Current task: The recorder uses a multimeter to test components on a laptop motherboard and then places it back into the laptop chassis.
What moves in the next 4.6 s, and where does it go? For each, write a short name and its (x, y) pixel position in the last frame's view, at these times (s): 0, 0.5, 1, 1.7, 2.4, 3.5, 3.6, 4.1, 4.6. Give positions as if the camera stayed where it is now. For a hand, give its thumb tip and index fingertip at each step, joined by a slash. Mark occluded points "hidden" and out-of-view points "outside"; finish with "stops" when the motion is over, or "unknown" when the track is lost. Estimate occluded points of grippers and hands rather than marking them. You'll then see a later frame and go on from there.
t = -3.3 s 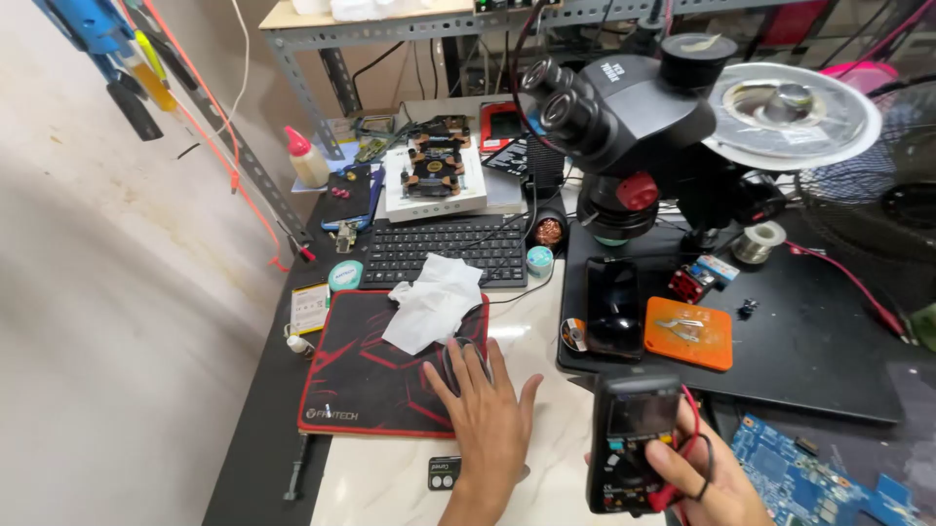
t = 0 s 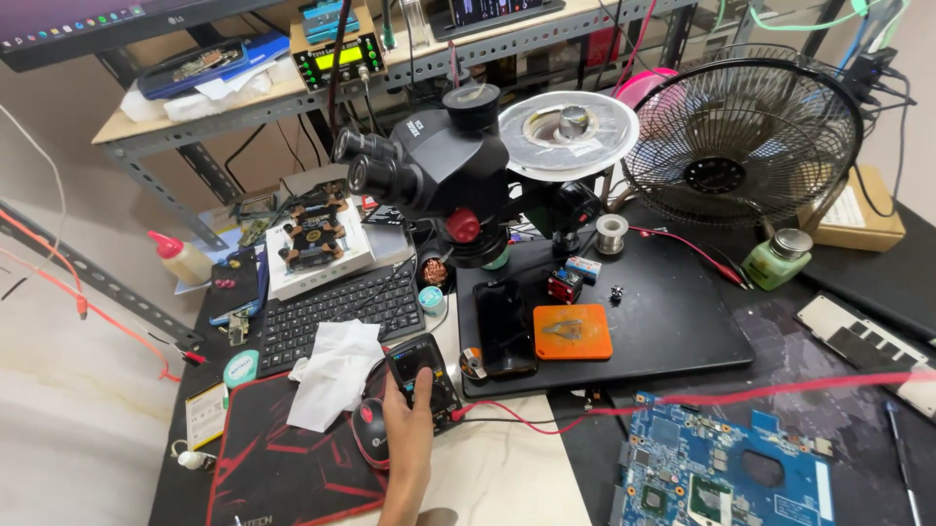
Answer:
red multimeter probe: hidden hidden (768, 431) (695, 357) (745, 358) (776, 357) (778, 358) (751, 384) (731, 421)
black multimeter probe: hidden hidden (779, 460) (699, 368) (745, 366) (776, 366) (778, 368) (742, 392) (712, 419)
black and red computer mouse: (371, 432) (371, 432) (371, 432) (380, 425) (375, 428) (377, 429) (378, 430) (382, 413) (382, 413)
left hand: (425, 369)/(418, 352) (425, 374)/(413, 354) (430, 371)/(415, 362) (407, 429)/(374, 401) (401, 437)/(365, 409) (403, 439)/(368, 408) (402, 439)/(367, 409) (436, 421)/(401, 396) (739, 449)/(774, 400)

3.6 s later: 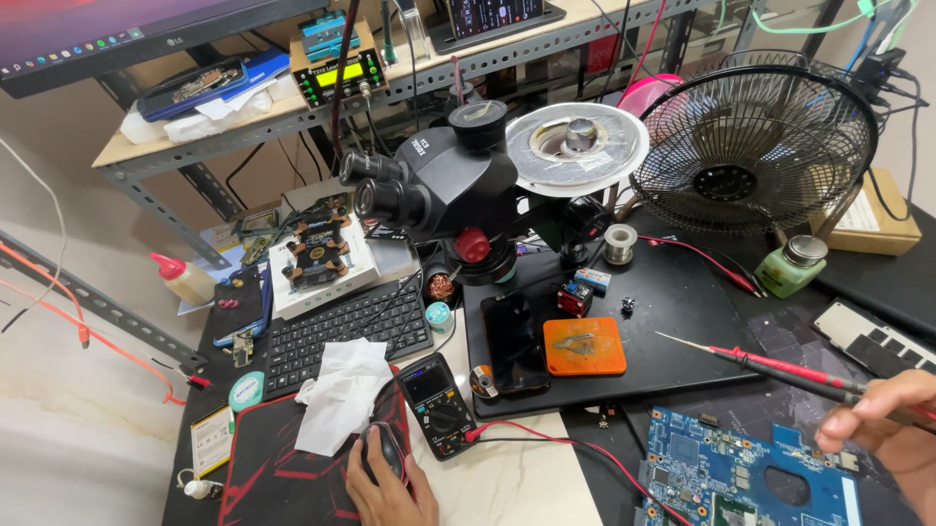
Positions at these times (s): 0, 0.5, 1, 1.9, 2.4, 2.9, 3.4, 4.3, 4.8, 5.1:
red multimeter probe: (797, 371) (775, 404) (754, 442) outside (860, 498) (868, 479) (870, 474) (822, 484) (793, 479) (772, 481)
black multimeter probe: (797, 381) (765, 413) (735, 443) (731, 473) (630, 401) (627, 433) (606, 421) (604, 410) stops
blue laptop motherboard: (746, 482) (746, 482) (746, 482) (746, 482) (746, 482) (754, 513) (768, 510) (759, 500) stops
left hand: (409, 462)/(372, 432) (444, 443)/(406, 419) (767, 477)/(805, 428) (738, 458)/(782, 440) (660, 403)/(666, 391) (658, 431)/(663, 414) (634, 421)/(641, 415) (628, 413)/(636, 415) stops
right hand: outside/(873, 414) (935, 450)/(842, 454) (832, 513)/(806, 491) outside (855, 486)/(860, 457) (817, 490)/(837, 473) (820, 477)/(833, 461) (794, 473)/(789, 444) (759, 459)/(768, 457) (746, 466)/(755, 457)

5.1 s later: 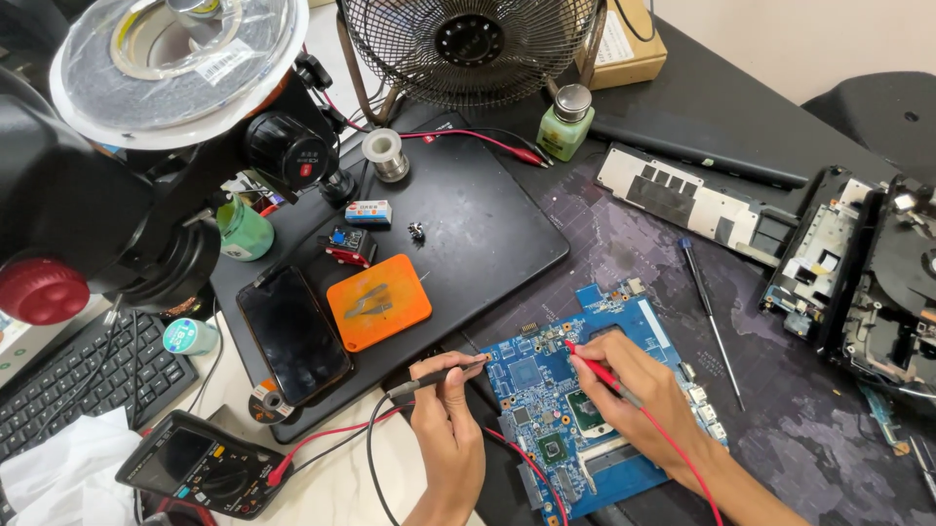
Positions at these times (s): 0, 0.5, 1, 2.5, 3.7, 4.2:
red multimeter probe: (600, 373) (598, 374) (597, 373) (502, 400) (241, 455) (239, 458)
black multimeter probe: (429, 380) (428, 380) (431, 378) outside outside outside
left hand: (455, 368)/(465, 362) (455, 369)/(465, 362) (456, 369)/(468, 364) (416, 483)/(411, 464) outside/(125, 504) outside/(141, 498)
right hand: (575, 368)/(581, 355) (574, 367)/(580, 356) (575, 368)/(584, 360) (480, 414)/(462, 398) (219, 511)/(233, 482) (216, 507)/(239, 495)

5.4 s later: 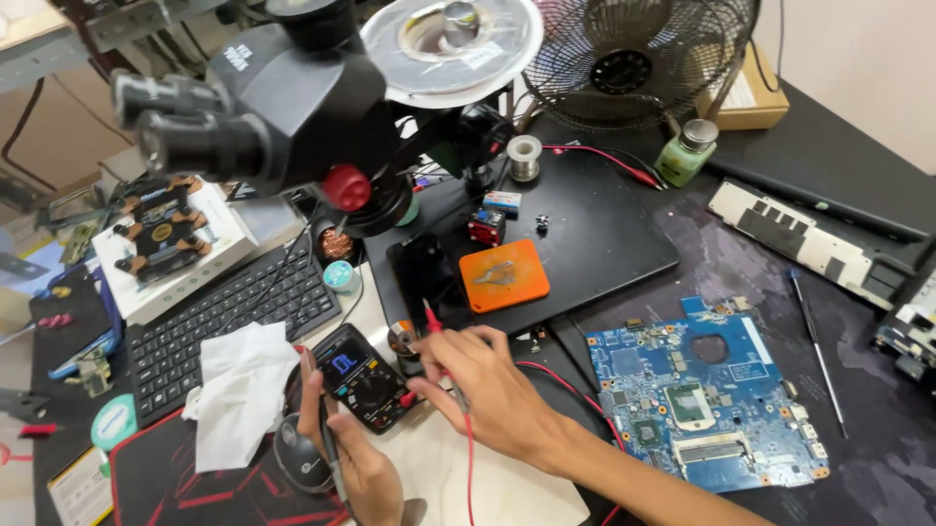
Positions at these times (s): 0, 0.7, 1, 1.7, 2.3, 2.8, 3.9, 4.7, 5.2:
red multimeter probe: (442, 345) (681, 344) (668, 337) (712, 331) (855, 370) (850, 387) (705, 322) (704, 328) (695, 330)
black multimeter probe: (328, 432) (579, 414) (563, 443) (535, 424) (517, 419) (541, 361) (553, 331) (561, 330) (562, 333)
blue laptop motherboard: (702, 402) (728, 394) (731, 399) (744, 347) (719, 384) (689, 393) stops
left hand: (331, 420)/(313, 377) (580, 450)/(591, 409) (584, 424)/(590, 389) (553, 413)/(554, 381) (541, 406)/(545, 374) (567, 344)/(579, 331) (584, 322)/(590, 319) stops
right hand: (414, 392)/(430, 370) (617, 388)/(659, 361) (600, 392)/(644, 349) (667, 385)/(691, 361) (824, 370)/(872, 392) (794, 385)/(834, 401) (679, 328)/(664, 318) (676, 329)/(674, 317) (677, 331)/(675, 324)

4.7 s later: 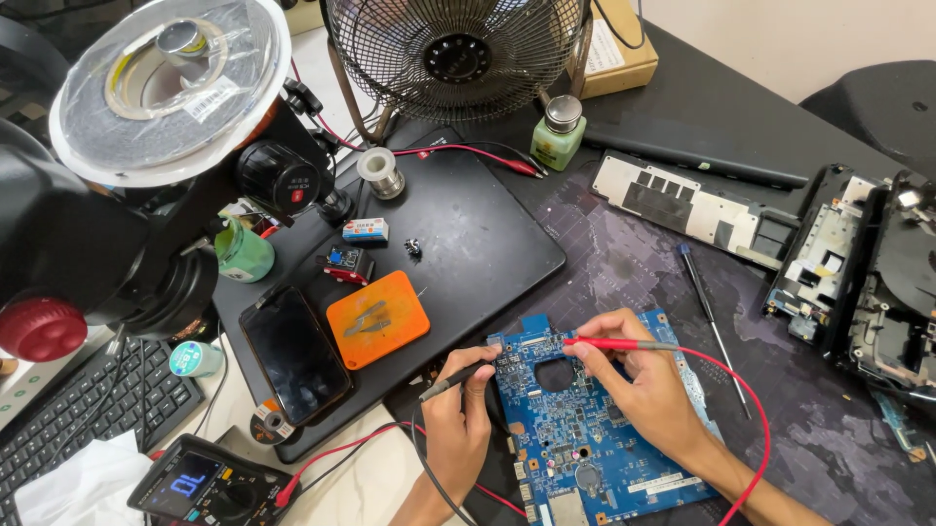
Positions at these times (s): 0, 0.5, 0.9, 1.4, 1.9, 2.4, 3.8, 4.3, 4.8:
red multimeter probe: (610, 343) (602, 345) (599, 351) (599, 356) (586, 378) (595, 366) (588, 376) (639, 329) (653, 328)
right hand: (581, 349)/(579, 334) (583, 351)/(582, 341) (574, 358)/(579, 346) (574, 362)/(580, 354) (568, 381)/(568, 361) (572, 370)/(576, 354) (567, 372)/(572, 357) (614, 334)/(611, 326) (631, 329)/(630, 334)

